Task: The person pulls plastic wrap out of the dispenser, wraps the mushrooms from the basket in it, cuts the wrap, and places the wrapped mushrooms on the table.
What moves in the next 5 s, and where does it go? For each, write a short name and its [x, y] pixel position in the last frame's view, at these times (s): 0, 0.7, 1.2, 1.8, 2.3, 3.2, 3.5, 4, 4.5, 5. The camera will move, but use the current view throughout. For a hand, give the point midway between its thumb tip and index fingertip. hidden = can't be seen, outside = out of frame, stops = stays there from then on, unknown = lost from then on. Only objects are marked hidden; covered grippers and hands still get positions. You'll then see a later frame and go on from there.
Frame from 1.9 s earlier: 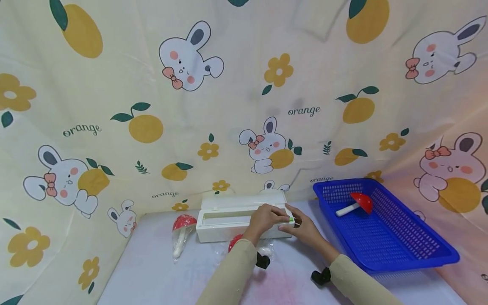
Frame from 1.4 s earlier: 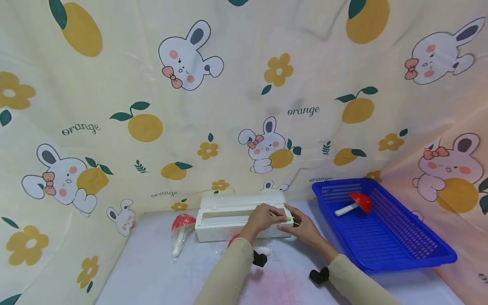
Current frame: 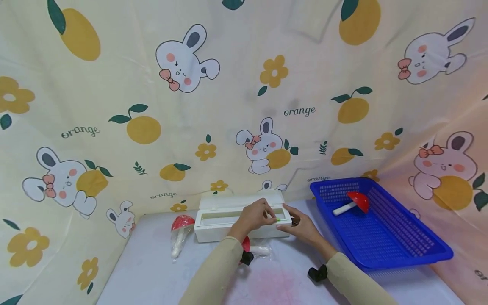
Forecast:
red-capped toy mushroom: [248, 246] [248, 246] [248, 246] [248, 246] [248, 246] [248, 246] [248, 246] [248, 246] [248, 246] [239, 252]
green cutter slider: [278, 219] [277, 221] [252, 221] [236, 222] [202, 225] stops
clear plastic wrap sheet: [259, 247] [259, 247] [259, 247] [259, 247] [259, 247] [259, 247] [245, 240] [243, 246] [244, 250] [245, 252]
left hand: [280, 221] [277, 221] [254, 222] [237, 223] [205, 226] [217, 226] [216, 228] [218, 233] [228, 245] [231, 250]
right hand: [285, 215] [286, 214] [286, 214] [286, 214] [286, 214] [286, 214] [284, 221] [284, 229] [276, 251] [270, 252]

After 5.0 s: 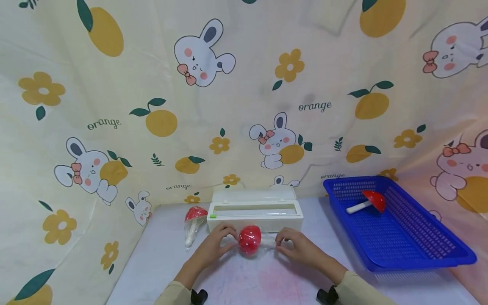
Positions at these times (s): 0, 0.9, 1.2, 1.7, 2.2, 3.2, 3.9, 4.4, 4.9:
left hand: [242, 243] [249, 236] [248, 236] [247, 233] [247, 236] [247, 232] [244, 231] [242, 225] [245, 228]
right hand: [281, 247] [272, 244] [271, 242] [270, 248] [273, 245] [273, 243] [269, 245] [269, 240] [270, 238]

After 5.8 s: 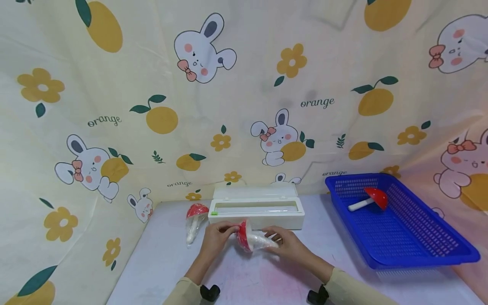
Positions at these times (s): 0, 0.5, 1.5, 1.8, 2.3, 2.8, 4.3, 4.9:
red-capped toy mushroom: [251, 237] [250, 234] [250, 233] [247, 231] [241, 231] [220, 226] [174, 216] [173, 219]
clear plastic wrap sheet: [255, 239] [254, 236] [254, 236] [251, 233] [246, 234] [224, 232] [175, 223] [173, 225]
left hand: [244, 226] [245, 226] [244, 226] [244, 229] [240, 229] [218, 220] [173, 208] [175, 210]
right hand: [268, 239] [270, 237] [268, 239] [265, 238] [258, 242] [267, 237] [291, 208] [291, 209]

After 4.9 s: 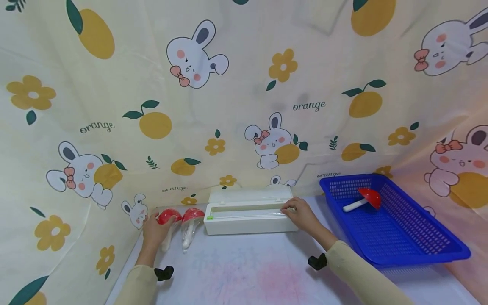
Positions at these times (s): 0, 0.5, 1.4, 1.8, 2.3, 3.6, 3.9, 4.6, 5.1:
clear plastic wrap sheet: [250, 213] [250, 213] [251, 212] [252, 211] [252, 211] [252, 203] [253, 200] [252, 193] [252, 190]
left hand: [170, 215] [170, 216] [220, 206] [226, 208] [225, 210] [221, 196] [220, 191] [218, 178] [216, 171]
right hand: [286, 211] [287, 209] [289, 208] [289, 208] [289, 208] [292, 190] [292, 185] [295, 172] [297, 163]

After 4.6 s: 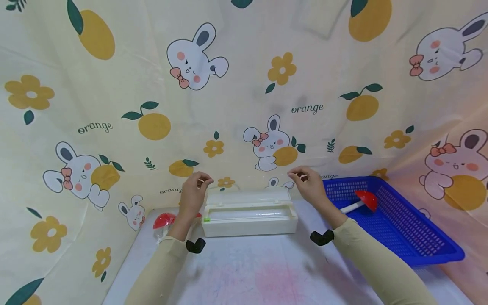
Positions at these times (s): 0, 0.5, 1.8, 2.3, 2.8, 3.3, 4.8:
clear plastic wrap sheet: [250, 195] [250, 191] [251, 209] [253, 228] [253, 245] [253, 254] [255, 257]
left hand: [216, 179] [215, 172] [211, 206] [213, 241] [217, 273] [219, 280] [221, 275]
right hand: [293, 173] [295, 164] [303, 194] [307, 231] [305, 265] [300, 281] [307, 242]

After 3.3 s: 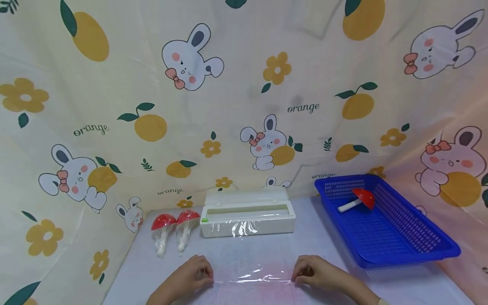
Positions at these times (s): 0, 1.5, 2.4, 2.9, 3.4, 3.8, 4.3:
right hand: [298, 280] [304, 241] [344, 180] [359, 178] [371, 188] [373, 194] [375, 198]

